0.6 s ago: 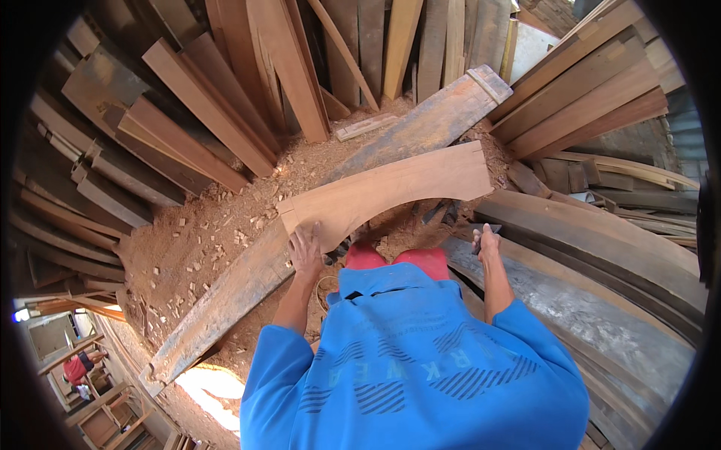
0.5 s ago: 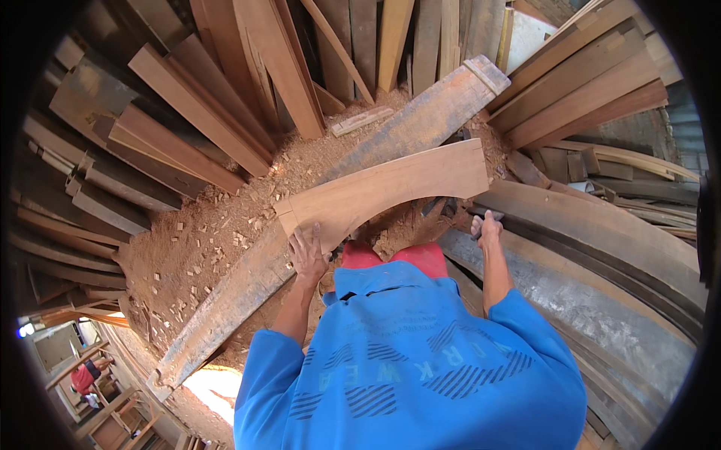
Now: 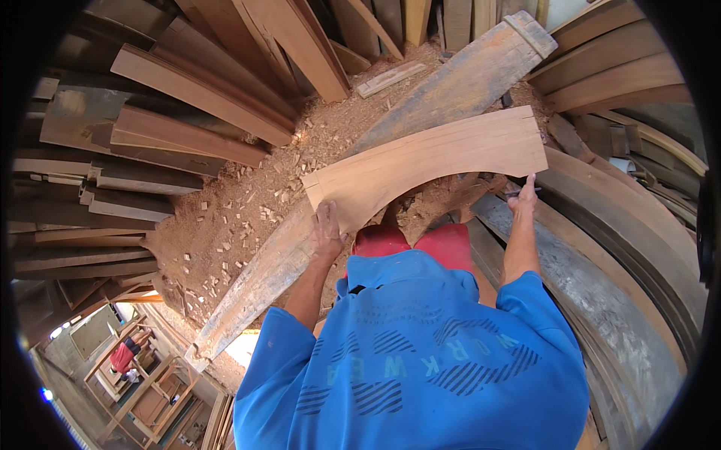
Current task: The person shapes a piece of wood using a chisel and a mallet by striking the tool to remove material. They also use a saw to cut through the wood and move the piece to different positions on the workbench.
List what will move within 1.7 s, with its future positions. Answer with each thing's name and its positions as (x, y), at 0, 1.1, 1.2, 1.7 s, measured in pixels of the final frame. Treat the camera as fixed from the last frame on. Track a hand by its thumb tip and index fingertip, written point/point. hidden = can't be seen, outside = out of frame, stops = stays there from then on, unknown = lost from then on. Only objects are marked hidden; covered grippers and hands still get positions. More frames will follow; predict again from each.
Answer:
arch-cut wooden board: (425, 156) (367, 142) stops
metal try square: (518, 191) (527, 130) (528, 125) (502, 76)
left hand: (345, 236)/(333, 201) (343, 215)/(320, 191) (347, 208)/(323, 184) (361, 170)/(334, 150)
right hand: (533, 172)/(522, 180) (522, 113)/(526, 125) (521, 110)/(527, 120) (489, 95)/(495, 88)

